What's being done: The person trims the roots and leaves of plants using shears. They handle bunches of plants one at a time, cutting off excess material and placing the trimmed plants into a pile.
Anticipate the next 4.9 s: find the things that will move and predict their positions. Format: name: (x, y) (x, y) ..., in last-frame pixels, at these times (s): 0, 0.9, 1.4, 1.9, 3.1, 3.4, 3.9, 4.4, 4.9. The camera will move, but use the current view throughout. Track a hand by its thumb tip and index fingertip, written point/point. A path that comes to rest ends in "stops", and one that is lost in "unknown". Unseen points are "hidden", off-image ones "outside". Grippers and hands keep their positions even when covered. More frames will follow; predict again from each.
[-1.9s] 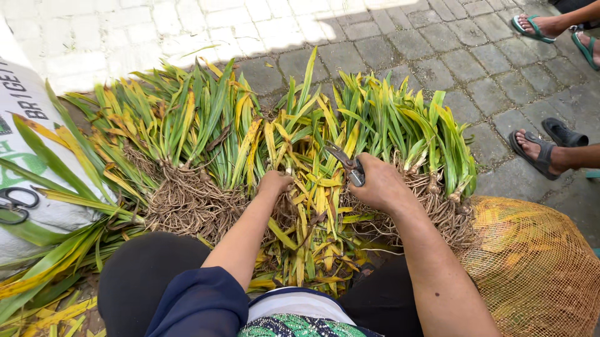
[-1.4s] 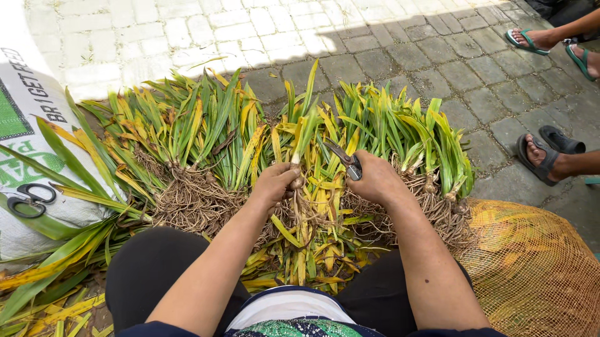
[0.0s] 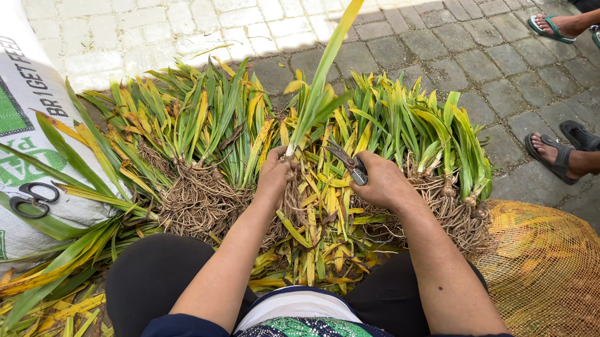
metal pruning shears: (351, 164) (350, 174) (353, 168) (348, 173) (391, 159) (385, 160) (348, 165) (334, 174) (479, 156)
white-stemmed plant with long yellow-tipped leaf: (296, 137) (318, 164) (318, 164) (320, 164) (310, 173) (319, 168) (316, 153) (321, 148) (469, 130)
left hand: (286, 165)/(288, 150) (305, 188)/(307, 176) (305, 186)/(309, 172) (307, 186)/(310, 172) (297, 195)/(301, 182) (308, 193)/(309, 183) (316, 180)/(314, 167) (327, 176)/(325, 167) (287, 156)/(288, 149)
right hand: (356, 187)/(357, 165) (356, 193)/(360, 175) (358, 190)/(366, 174) (355, 195)/(358, 175) (391, 180)/(399, 166) (385, 182)/(396, 170) (338, 185)/(341, 169) (333, 194)/(338, 175) (456, 155)/(466, 153)

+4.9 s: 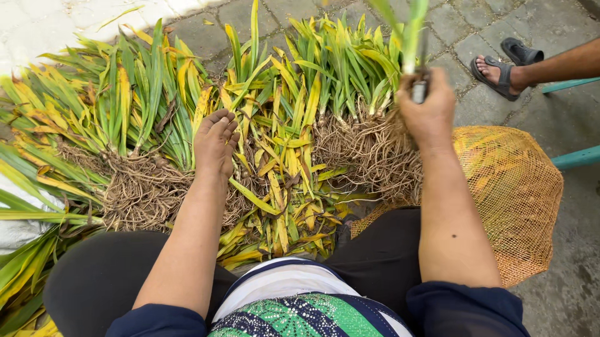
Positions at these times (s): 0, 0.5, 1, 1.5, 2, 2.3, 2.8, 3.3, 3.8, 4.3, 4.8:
metal pruning shears: (421, 80) (420, 91) (304, 130) (293, 133) (313, 109) (306, 117) (284, 138) (289, 141) (324, 125) (310, 120) (279, 133)
white-stemmed plant with long yellow-tipped leaf: (410, 54) (411, 97) stops
green-leaved plant with brown roots: hidden hidden hidden (235, 146) (247, 121) (247, 126) (254, 117) (271, 121) (263, 131) (239, 117) (253, 117)
left hand: (225, 120)/(226, 113) (203, 133)/(203, 124) (248, 170)/(243, 169) (248, 167)/(237, 166) (250, 146)/(250, 139) (242, 149)/(238, 141) (252, 147)/(248, 131) (260, 151)/(260, 135) (250, 154)/(254, 144) (239, 137)/(241, 127) (269, 140)/(261, 127)
right hand: (399, 84)/(409, 79) (413, 122)/(424, 110) (315, 158)/(318, 140) (306, 155)/(307, 136) (319, 138)/(324, 117) (315, 147)/(319, 123) (292, 161)/(302, 145) (308, 157)/(305, 149) (338, 142)/(339, 140) (318, 145)/(320, 131) (272, 155)/(277, 134)

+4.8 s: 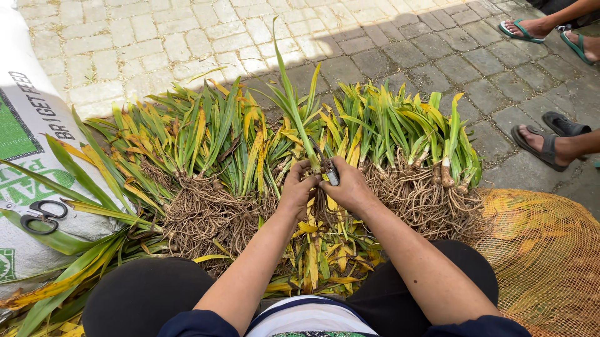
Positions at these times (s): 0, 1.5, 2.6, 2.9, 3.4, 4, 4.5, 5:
metal pruning shears: (329, 168) (460, 156) (366, 160) (369, 157) (378, 154) (349, 164) (347, 156) (344, 160)
green-leaved plant with brown roots: (310, 153) (459, 156) (467, 169) stops
plant with slender splayed yellow-green leaves: hidden (279, 191) (286, 186) (316, 181) (302, 183) (296, 149) (300, 145) (307, 152)
left hand: (318, 174)/(312, 164) (239, 160)/(240, 154) (289, 210)/(286, 203) (317, 208)/(316, 200) (304, 206)/(300, 200) (296, 162)/(291, 149) (295, 165)/(300, 157) (301, 173)/(304, 167)
right hand: (321, 186)/(327, 170) (459, 180)/(473, 172) (368, 180)/(377, 159) (370, 177)/(380, 156) (378, 180)/(387, 162) (356, 187)/(359, 169) (351, 177)/(353, 152) (350, 178)/(352, 152)

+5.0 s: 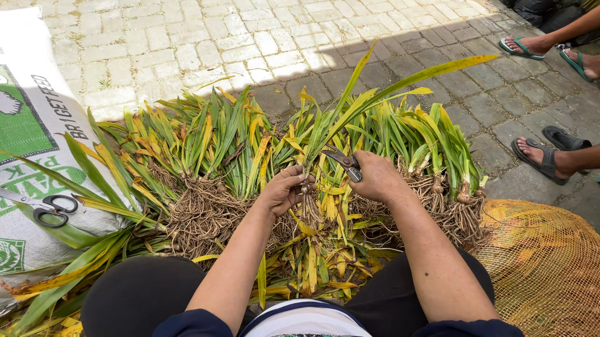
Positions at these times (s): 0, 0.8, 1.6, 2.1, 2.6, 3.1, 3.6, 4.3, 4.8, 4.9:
metal pruning shears: (346, 164) (333, 176) (358, 168) (344, 166) (329, 168) (335, 175) (342, 175) (330, 182) (343, 176) (341, 180)
plant with slender splayed yellow-green leaves: (310, 156) (305, 159) (300, 167) (298, 159) (313, 160) (314, 162) (318, 166) (315, 170) (312, 174) (312, 175)
left hand: (305, 176)/(307, 170) (300, 178)/(303, 171) (290, 185)/(293, 174) (294, 178)/(293, 167) (315, 182)/(310, 173) (308, 187)/(307, 176) (308, 190)/(308, 179) (306, 191)/(304, 185) (302, 197)/(302, 192) (302, 196)/(301, 191)
right hand: (351, 181)/(354, 157) (341, 191)/(344, 179) (358, 189)/(369, 177) (347, 187)/(350, 172) (322, 186)/(326, 173) (337, 195)/(343, 179) (347, 197)/(353, 179) (340, 198)/(344, 193) (352, 197)/(355, 192) (350, 198)/(353, 193)

